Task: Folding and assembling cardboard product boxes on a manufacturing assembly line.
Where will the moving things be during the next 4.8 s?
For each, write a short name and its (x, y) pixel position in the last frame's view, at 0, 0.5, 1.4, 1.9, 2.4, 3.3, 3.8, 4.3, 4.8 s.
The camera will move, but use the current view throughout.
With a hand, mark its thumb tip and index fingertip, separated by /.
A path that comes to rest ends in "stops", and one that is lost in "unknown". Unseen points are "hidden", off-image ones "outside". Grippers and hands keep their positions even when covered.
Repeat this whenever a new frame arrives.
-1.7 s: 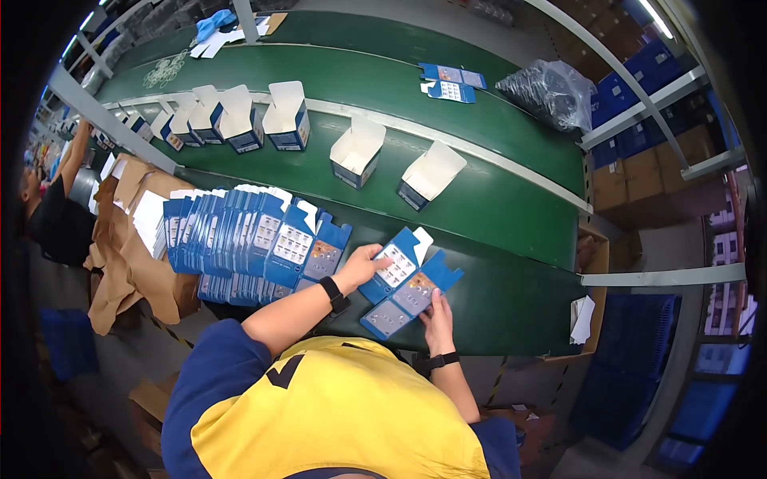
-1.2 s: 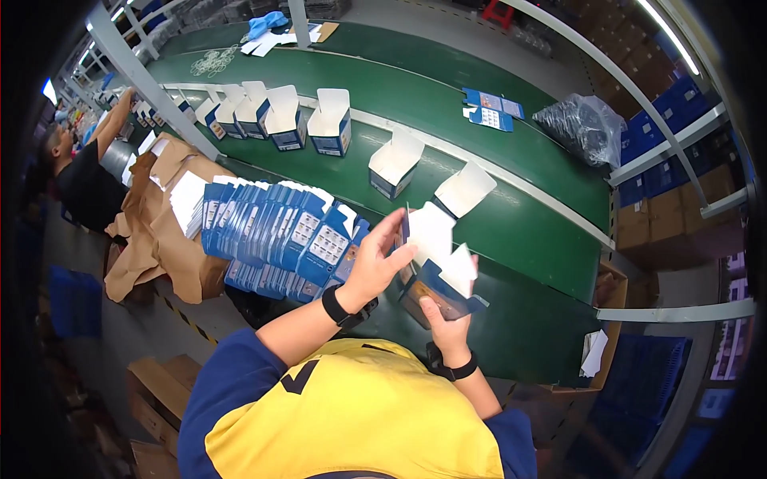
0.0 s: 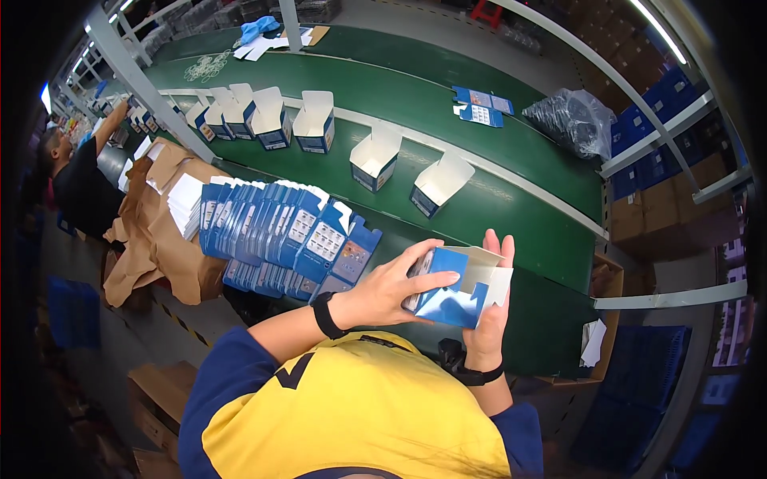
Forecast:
blue and white cardboard box: (458, 285) (448, 288) (441, 286) (448, 277) (459, 194) (428, 180) stops
blue and white cardboard box: (337, 248) (337, 248) (337, 248) (337, 248) (335, 254) (388, 247) (430, 272) (430, 268) (445, 282)
left hand: (429, 318)/(454, 275) (433, 327)/(445, 257) (429, 324)/(449, 237) (431, 306)/(460, 289) (333, 249)/(322, 216) (371, 216)/(365, 199) (413, 295)/(434, 259) (407, 278)/(420, 211) (409, 293)/(447, 273)
right hand: (486, 293)/(508, 238) (456, 295)/(465, 255) (452, 278)/(462, 234) (489, 256)/(477, 241) (452, 218)/(495, 194) (401, 278)/(412, 261) (422, 295)/(474, 244) (425, 331)/(476, 235) (477, 295)/(494, 226)

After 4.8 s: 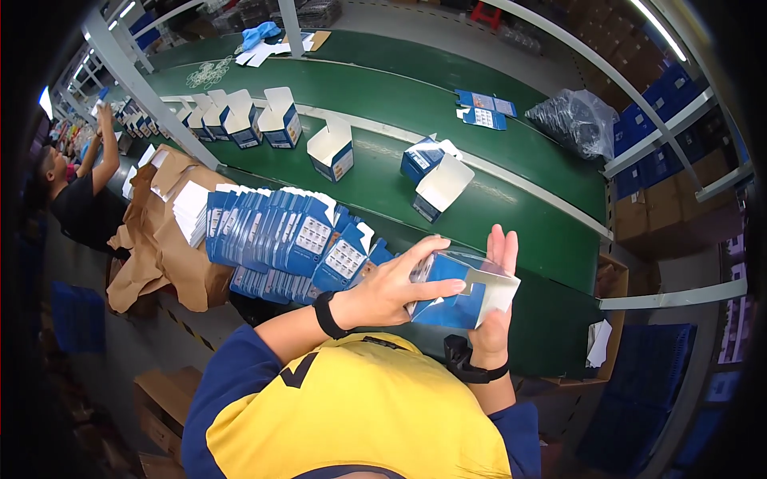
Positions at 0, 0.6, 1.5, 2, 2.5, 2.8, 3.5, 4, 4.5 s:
blue and white cardboard box: (460, 289) (450, 291) (438, 290) (444, 279) (454, 181) (443, 179) stops
blue and white cardboard box: (351, 261) (351, 261) (351, 261) (351, 261) (358, 276) (373, 286) (406, 259) (450, 258) (457, 278)
left hand: (420, 299)/(459, 279) (436, 322)/(466, 255) (427, 326)/(453, 240) (427, 318)/(456, 335) (356, 274)/(343, 235) (353, 279)/(342, 252) (386, 227)/(385, 218) (426, 314)/(441, 252) (425, 304)/(448, 255)
right hand: (489, 300)/(504, 231) (469, 300)/(488, 250) (461, 284)/(465, 232) (485, 268)/(470, 253) (461, 217)/(502, 191) (420, 276)/(424, 269) (400, 291)/(440, 250) (448, 286)/(518, 236) (461, 288)/(508, 235)

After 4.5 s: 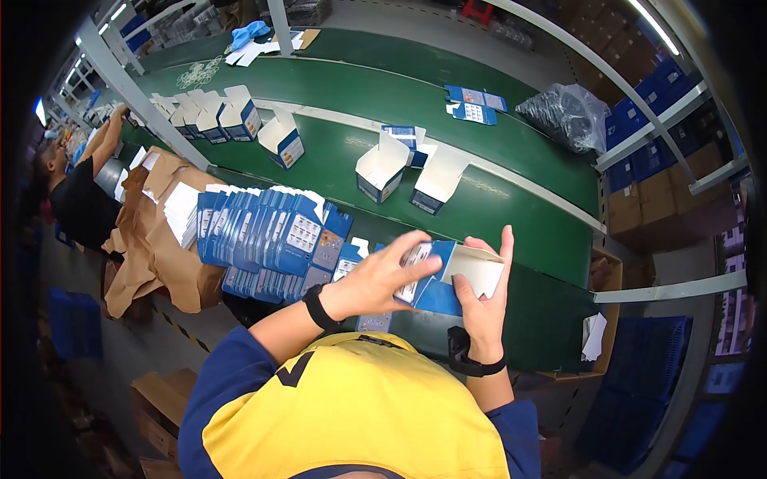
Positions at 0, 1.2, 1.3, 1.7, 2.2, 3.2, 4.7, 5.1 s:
blue and white cardboard box: (448, 275) (423, 282) (423, 282) (428, 289) (467, 199) (411, 157) stops
blue and white cardboard box: (360, 266) (360, 266) (360, 266) (360, 266) (360, 266) (371, 280) (477, 268) (486, 277)
left hand: (417, 302)/(439, 253) (415, 314)/(447, 248) (415, 316)/(444, 245) (431, 319)/(445, 243) (387, 253)/(387, 216) (361, 285)/(344, 265) (424, 287)/(443, 224) (437, 303)/(464, 276)
right hand: (452, 286)/(500, 231) (424, 276)/(435, 233) (424, 275)/(436, 233) (487, 270)/(485, 221) (465, 234)/(490, 206) (408, 287)/(408, 285) (454, 325)/(499, 237) (503, 287)/(525, 229)

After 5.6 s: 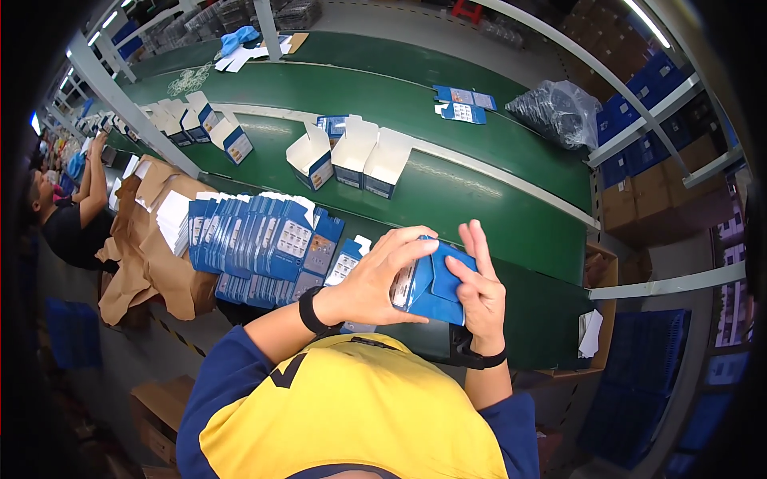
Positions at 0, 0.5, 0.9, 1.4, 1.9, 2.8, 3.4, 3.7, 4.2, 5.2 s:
blue and white cardboard box: (433, 284) (426, 287) (434, 304) (442, 293) (434, 183) (405, 176) stops
blue and white cardboard box: (349, 263) (349, 263) (349, 263) (349, 263) (365, 283) (372, 268) (415, 262) (406, 272) (411, 273) (380, 277)
left hand: (424, 315)/(445, 248) (415, 317)/(439, 240) (412, 330)/(441, 234) (427, 308)/(445, 243) (353, 274)/(336, 248) (370, 243)/(355, 235) (398, 300)/(406, 231) (398, 284)/(400, 211) (407, 303)/(431, 266) (397, 318)/(425, 240)
right hand: (443, 289)/(455, 246) (425, 278)/(437, 236) (434, 280)/(441, 240) (513, 249)/(496, 219) (437, 212)/(474, 180) (379, 304)/(395, 284) (420, 298)/(468, 236) (425, 324)/(454, 238) (478, 270)/(484, 223) (405, 280)/(416, 237)

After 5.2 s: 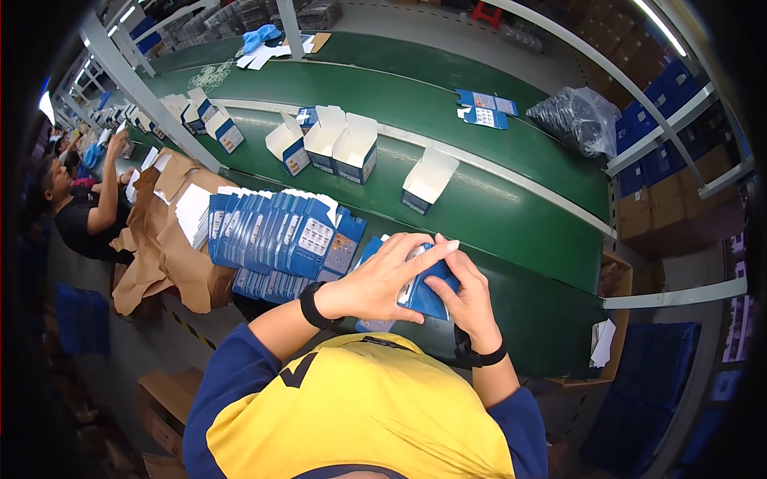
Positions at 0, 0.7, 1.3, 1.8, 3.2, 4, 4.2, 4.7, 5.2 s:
blue and white cardboard box: (429, 281) (442, 242) (433, 171) (426, 170) stops
blue and white cardboard box: (375, 266) (375, 266) (390, 287) (396, 294) (446, 270) (449, 286) (443, 287) (434, 287) (454, 299)
left hand: (418, 321)/(452, 245) (430, 294)/(460, 281) (373, 287)/(355, 256) (386, 287)/(380, 274) (427, 298)/(432, 226) (433, 320)/(452, 278) (431, 325)/(452, 266) (421, 326)/(449, 248) (446, 332)/(454, 249)
right hand: (428, 283)/(441, 241) (494, 255)/(471, 244) (433, 222)/(474, 192) (432, 289)/(443, 284) (439, 327)/(492, 246) (476, 280)/(485, 235) (459, 288)/(473, 241) (434, 287)/(444, 241) (506, 272)/(498, 227)

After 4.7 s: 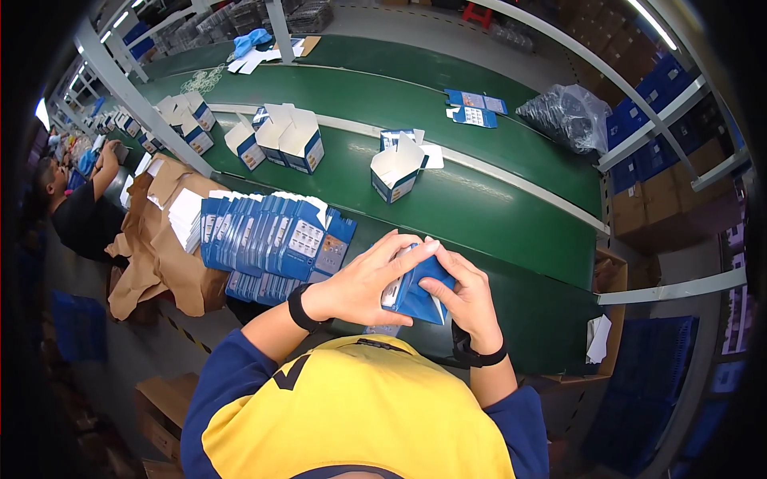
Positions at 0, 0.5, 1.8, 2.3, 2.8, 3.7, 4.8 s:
blue and white cardboard box: (419, 285) (439, 296) (436, 181) stops
blue and white cardboard box: (381, 299) (381, 299) (391, 296) (409, 261) (447, 270) (447, 285) (422, 293)
left hand: (409, 324)/(433, 245) (434, 330)/(438, 246) (379, 274)/(367, 266) (397, 236)/(393, 232) (426, 312)/(440, 270) (428, 319)/(447, 280) (420, 334)/(443, 252)
right hand: (421, 285)/(430, 240) (492, 269)/(483, 224) (420, 300)/(424, 294) (411, 294)/(432, 266) (426, 295)/(488, 241) (501, 284)/(497, 231) (430, 284)/(440, 243)

